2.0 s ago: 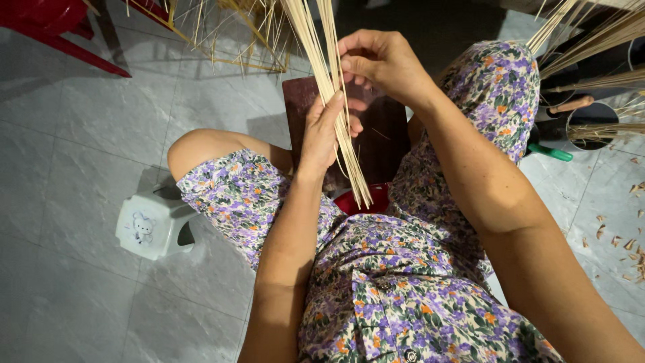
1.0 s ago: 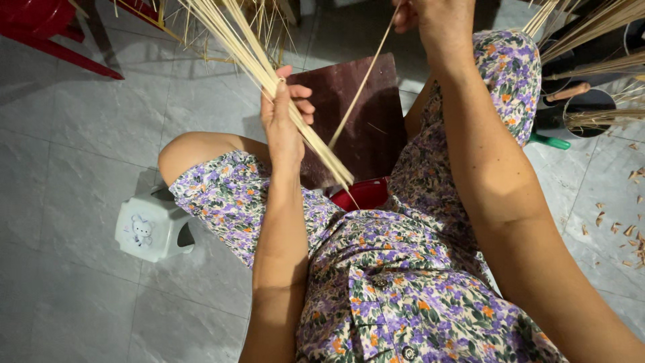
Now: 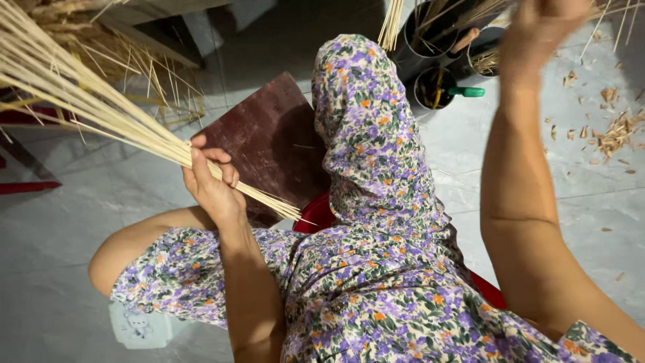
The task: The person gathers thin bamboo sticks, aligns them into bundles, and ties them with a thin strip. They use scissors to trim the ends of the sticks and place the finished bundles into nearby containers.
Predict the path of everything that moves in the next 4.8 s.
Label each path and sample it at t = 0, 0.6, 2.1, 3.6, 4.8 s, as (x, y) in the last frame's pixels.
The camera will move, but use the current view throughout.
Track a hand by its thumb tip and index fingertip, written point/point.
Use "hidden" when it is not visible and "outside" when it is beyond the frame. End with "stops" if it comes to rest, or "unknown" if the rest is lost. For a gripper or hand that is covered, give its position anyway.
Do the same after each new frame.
bundle of thin bamboo sticks: (151, 139) (147, 142) (199, 138) (97, 205) (178, 115)
left hand: (191, 151)/(198, 139) (186, 153)/(195, 141) (224, 152)/(219, 138) (133, 203)/(152, 189) (239, 131)/(232, 123)
right hand: outside/(516, 3) (417, 11)/(419, 5) (269, 84)/(259, 71) outside (179, 159)/(160, 147)

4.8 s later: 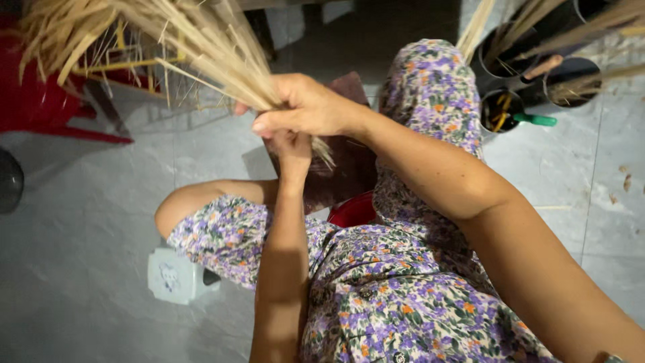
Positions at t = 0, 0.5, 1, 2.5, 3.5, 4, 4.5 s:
bundle of thin bamboo sticks: (257, 91) (271, 100) (274, 98) (289, 73) (303, 94) (286, 121) (275, 117)
left hand: (303, 117)/(298, 109) (309, 103)/(300, 91) (314, 100)/(307, 89) (320, 97)/(320, 107) (308, 113)/(316, 102) (277, 140)/(287, 148) (269, 145)/(280, 152)
right hand: (257, 127)/(242, 114) (252, 131)/(239, 121) (253, 134)/(240, 114) (241, 91)/(247, 98) (280, 34)/(283, 76) unknown

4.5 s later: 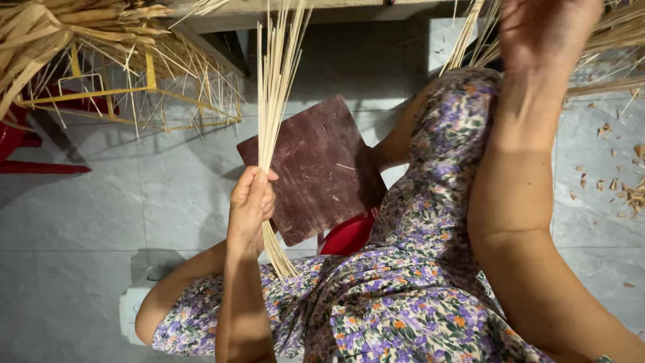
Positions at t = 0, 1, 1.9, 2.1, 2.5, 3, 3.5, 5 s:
bundle of thin bamboo sticks: (266, 146) (164, 207) (176, 229) (189, 224) (189, 212) (193, 205) (200, 198) (266, 197)
large dark metal scissors: hidden hidden hidden hidden hidden hidden (496, 130) (290, 228)
left hand: (262, 174)/(273, 180) (161, 223)/(189, 230) (198, 264)/(216, 265) (210, 263)/(230, 262) (214, 256)/(234, 257) (213, 250)/(233, 249) (216, 238)/(236, 242) (266, 214)/(285, 212)
right hand: outside (466, 158)/(460, 155) (460, 123)/(466, 108) (451, 127)/(456, 117) (458, 125)/(463, 122) (481, 107)/(487, 105) (518, 125)/(510, 121) (322, 219)/(310, 198)

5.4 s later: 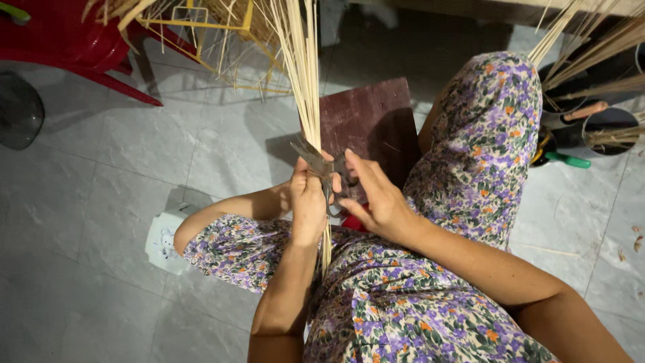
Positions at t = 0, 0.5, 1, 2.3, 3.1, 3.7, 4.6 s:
bundle of thin bamboo sticks: (311, 131) (267, 147) (266, 168) (277, 163) (277, 165) (275, 167) (269, 172)
large dark metal scissors: (322, 169) (373, 156) (388, 101) (388, 107) stops
left hand: (313, 161)/(326, 159) (266, 167)/(279, 170) (248, 191)/(260, 200) (265, 175)/(270, 187) (268, 174)/(273, 187) (266, 177)/(272, 189) (260, 180)/(268, 192)
right hand: (344, 201)/(350, 152) (370, 191)/(368, 142) (391, 136)/(375, 101) (382, 124)/(385, 120) (379, 125)/(389, 126) (378, 124)/(387, 127) (381, 123)/(380, 123)

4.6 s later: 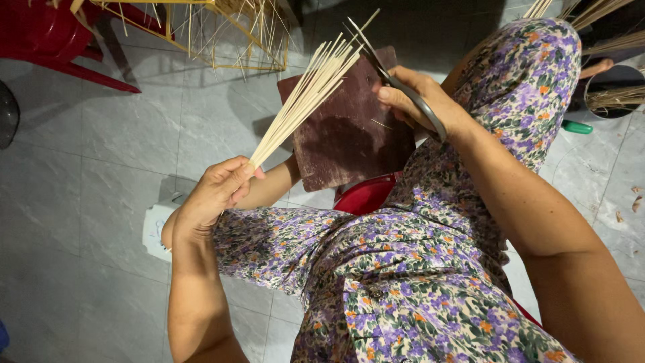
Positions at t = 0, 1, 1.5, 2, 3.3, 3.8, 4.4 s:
bundle of thin bamboo sticks: (260, 156) (222, 77) (260, 71) (292, 65) (263, 103) (201, 122) (203, 100)
large dark metal scissors: (389, 79) (407, 50) (407, 52) (356, 81) (306, 135) (313, 85) (256, 157)
left hand: (251, 166)/(261, 178) (216, 69)/(226, 58) (284, 82)/(288, 71) (293, 65)/(302, 58) (287, 121)/(290, 117) (245, 116)/(251, 113) (222, 120)/(235, 119)
right hand: (380, 94)/(378, 92) (396, 68)/(398, 74) (394, 67)/(398, 74) (348, 100)/(355, 78) (315, 148)/(314, 128) (300, 113)/(310, 87) (278, 197)/(264, 154)

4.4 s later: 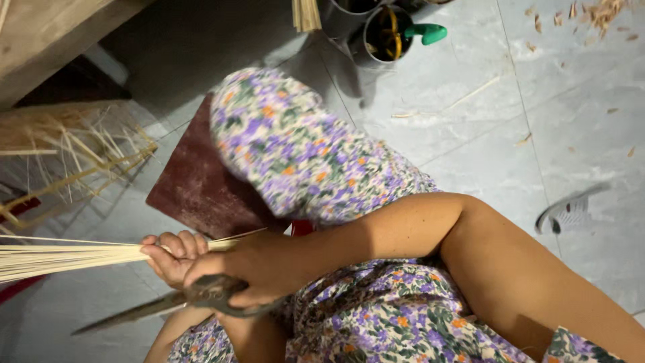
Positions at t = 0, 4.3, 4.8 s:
bundle of thin bamboo sticks: (111, 254) (84, 138) (85, 137)
large dark metal scissors: (186, 297) outside outside
left hand: (143, 252)/(153, 240) (201, 179)/(190, 162) (201, 178)/(192, 162)

